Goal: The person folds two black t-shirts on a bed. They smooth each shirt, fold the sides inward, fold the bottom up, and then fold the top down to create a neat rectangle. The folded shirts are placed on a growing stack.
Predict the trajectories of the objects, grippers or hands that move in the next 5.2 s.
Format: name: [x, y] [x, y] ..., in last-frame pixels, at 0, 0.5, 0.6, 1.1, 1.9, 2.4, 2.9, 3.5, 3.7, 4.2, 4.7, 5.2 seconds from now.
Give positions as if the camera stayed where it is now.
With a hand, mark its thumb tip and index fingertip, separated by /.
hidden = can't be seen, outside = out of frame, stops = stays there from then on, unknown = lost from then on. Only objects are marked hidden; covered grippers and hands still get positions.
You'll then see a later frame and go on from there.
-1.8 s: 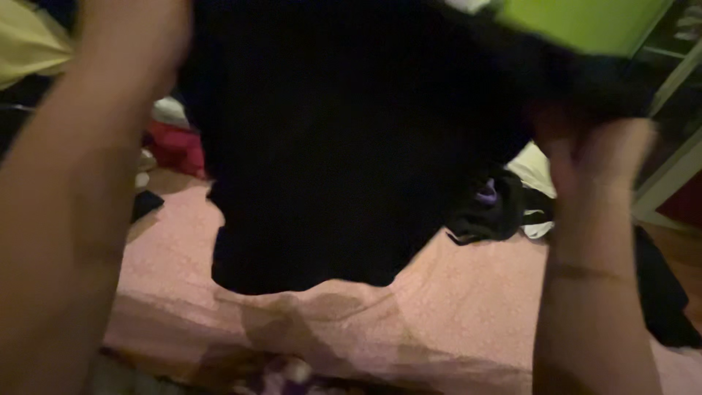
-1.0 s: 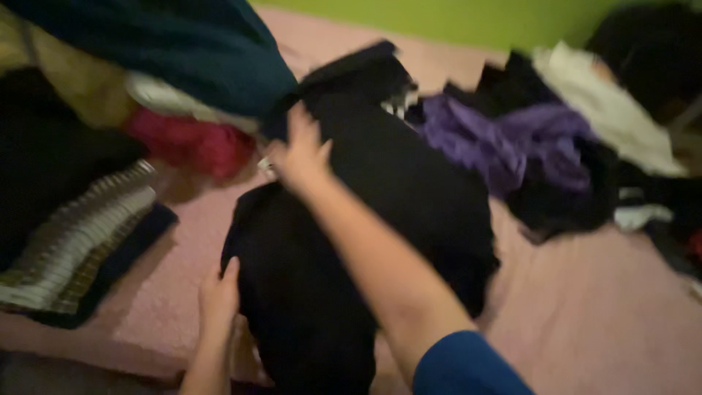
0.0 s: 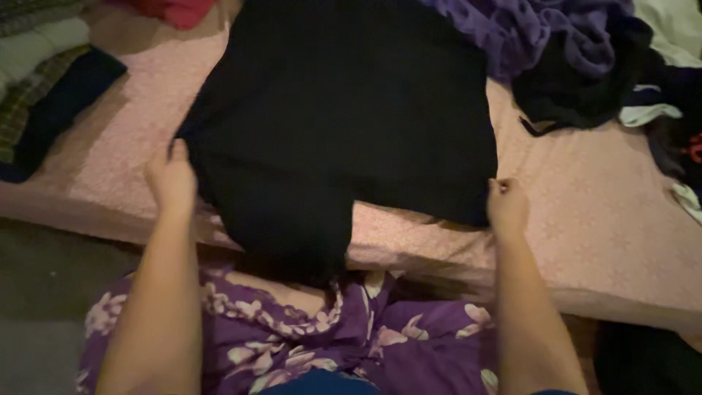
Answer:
black t-shirt with skeleton print: [340, 115] [322, 199] [323, 196] [317, 159] [314, 126] [336, 102] [317, 107] [314, 85] [322, 98] [326, 109] stops
left hand: [179, 143]/[174, 140] [178, 146]/[160, 145] [189, 104]/[158, 91] outside [195, 48]/[167, 42] outside [187, 50]/[164, 44] [200, 108]/[187, 98] [190, 122]/[180, 114] [208, 122]/[167, 82] [192, 80]/[159, 66] [217, 49]/[192, 28]
right hand: [494, 181]/[502, 184] [472, 152]/[484, 149] [449, 123]/[464, 117] [466, 45]/[462, 46] [445, 85]/[464, 83] [455, 54]/[467, 54] [443, 115]/[456, 117] [456, 148]/[468, 154] [470, 157]/[482, 168] [419, 135]/[443, 117] [423, 137]/[442, 122] [422, 139]/[441, 124]

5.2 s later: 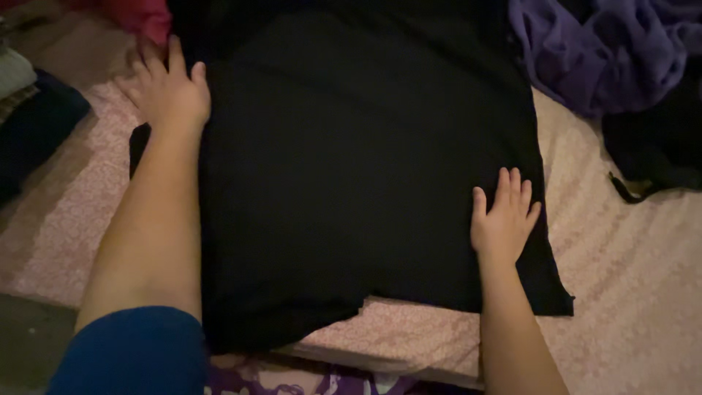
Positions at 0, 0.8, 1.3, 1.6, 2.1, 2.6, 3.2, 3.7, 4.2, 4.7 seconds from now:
black t-shirt with skeleton print: [351, 154] [351, 154] [351, 154] [350, 203] [322, 190] [342, 141] [331, 157] [338, 179] [338, 179] [338, 171]
left hand: [200, 66]/[166, 36] [223, 119]/[207, 84] [196, 248]/[192, 207] [187, 271]/[185, 238] [167, 331]/[184, 289] [188, 264]/[178, 262] [177, 244]/[167, 247] [194, 240]/[174, 228] [246, 234]/[224, 196] [182, 281]/[132, 266]
right hand: [477, 188]/[505, 167] [451, 157]/[477, 133] [457, 231]/[480, 202] [357, 333]/[345, 322] [337, 386]/[340, 372] [395, 187]/[362, 198] [357, 213]/[363, 204] [338, 209]/[361, 176] [385, 250]/[407, 212] [577, 263]/[577, 268]

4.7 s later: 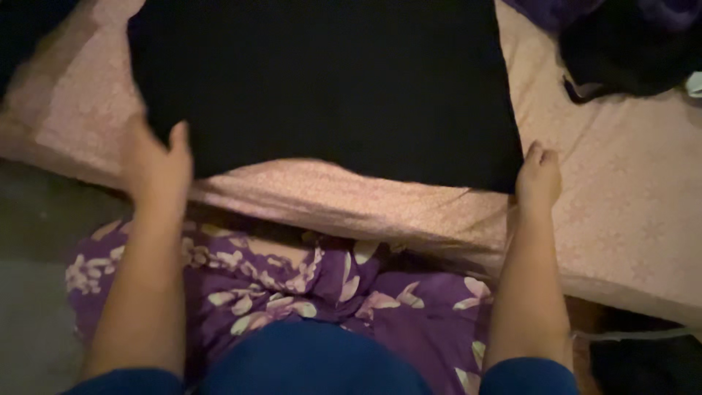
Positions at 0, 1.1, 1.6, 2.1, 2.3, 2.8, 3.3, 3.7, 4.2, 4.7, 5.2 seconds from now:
black t-shirt with skeleton print: [324, 60] [324, 58] [324, 17] [312, 26] [311, 17] [328, 72] [324, 65] [324, 62] [321, 70] stops
left hand: [186, 133]/[141, 118] [173, 185]/[182, 165] [150, 39]/[152, 43] [113, 57]/[112, 58] [106, 80]/[93, 84] [143, 119]/[113, 109] [239, 89]/[230, 83] [237, 82]/[224, 69] [247, 111]/[230, 75] [251, 117]/[240, 81] [316, 146]/[298, 106]
right hand: [529, 151]/[531, 160] [544, 188]/[536, 174] [536, 56]/[525, 64] [514, 50]/[496, 68] [535, 78]/[506, 93] [510, 155]/[516, 160] [468, 100]/[475, 97] [470, 100]/[479, 92] [382, 132]/[399, 99] [473, 124]/[497, 103] [411, 119]/[431, 94]

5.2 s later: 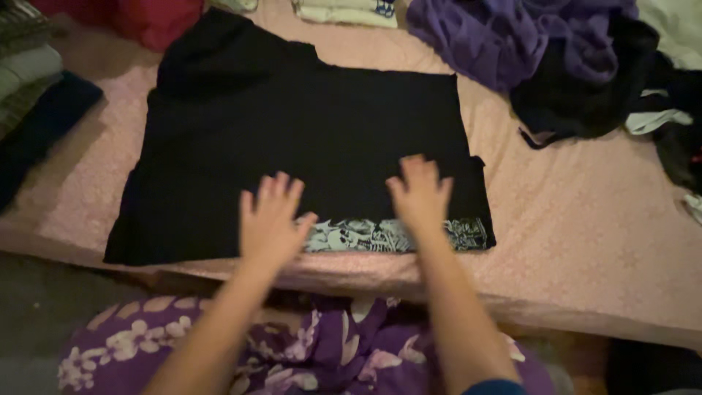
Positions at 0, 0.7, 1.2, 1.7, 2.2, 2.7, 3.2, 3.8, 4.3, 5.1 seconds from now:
black t-shirt with skeleton print: [302, 154] [302, 154] [316, 149] [310, 159] [317, 156] [315, 147] [314, 151] [314, 151] [317, 157] [333, 156]
left hand: [310, 212]/[293, 178] [163, 34]/[137, 13] [175, 43]/[198, 71] [178, 45]/[185, 66] [190, 45]/[198, 67] [183, 45]/[181, 35] [205, 51]/[202, 60] [207, 85]/[189, 49] [210, 66]/[200, 46] [214, 43]/[215, 35]
right hand: [395, 182]/[411, 159] [373, 93]/[376, 78] [305, 51]/[296, 53] [294, 80]/[294, 93] [317, 81]/[317, 94] [308, 86]/[303, 81] [315, 68]/[313, 49] [312, 89]/[305, 64] [315, 79]/[306, 66] [319, 64]/[312, 51]

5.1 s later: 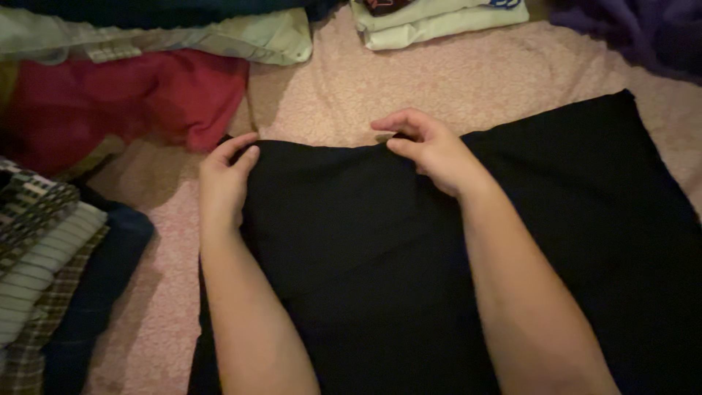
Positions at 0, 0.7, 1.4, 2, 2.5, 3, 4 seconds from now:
black t-shirt with skeleton print: [439, 274] [459, 281] [443, 285] [436, 275] [433, 265] [428, 284] [446, 324]
left hand: [257, 152]/[257, 140] [264, 191]/[239, 131] [274, 247]/[239, 168] [253, 160]/[236, 153] [241, 154]/[217, 138] [300, 151]/[273, 127] [254, 331]/[246, 324]
right hand: [394, 149]/[382, 133] [414, 164]/[408, 149] [409, 240]/[394, 209] [561, 91]/[578, 90] [514, 71]/[522, 44] [545, 105]/[573, 61] outside

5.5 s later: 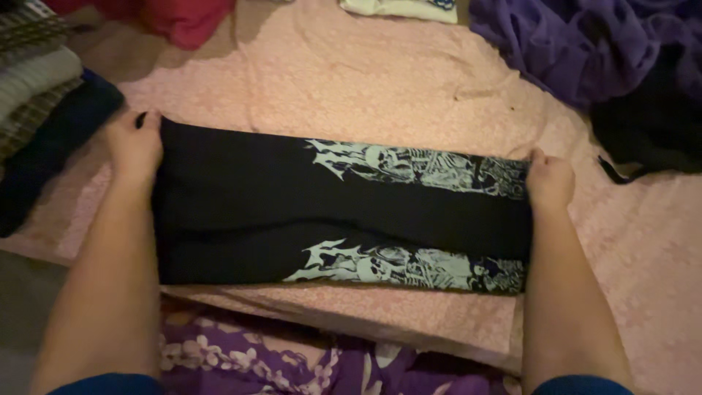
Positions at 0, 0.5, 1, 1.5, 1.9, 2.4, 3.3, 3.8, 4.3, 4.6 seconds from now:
black t-shirt with skeleton print: [346, 214] [336, 215] [341, 215] [341, 215] [328, 215] [288, 215] [282, 211] [289, 202] [295, 205] [288, 207]
left hand: [154, 112]/[145, 115] [138, 120]/[130, 115] [325, 173]/[317, 144] [216, 161]/[195, 132] [220, 158]/[197, 131] [224, 157]/[202, 130] [350, 195]/[331, 161] [372, 188]/[382, 166] [383, 199]/[389, 166] [394, 197]/[394, 171]
right hand: [536, 149]/[540, 165] [531, 148]/[535, 164] [378, 168]/[385, 139] [490, 189]/[519, 168] [513, 205]/[540, 207] [389, 213]/[407, 180] [420, 229]/[428, 216] [416, 273]/[426, 236] [450, 276]/[450, 232] [455, 240]/[474, 204]

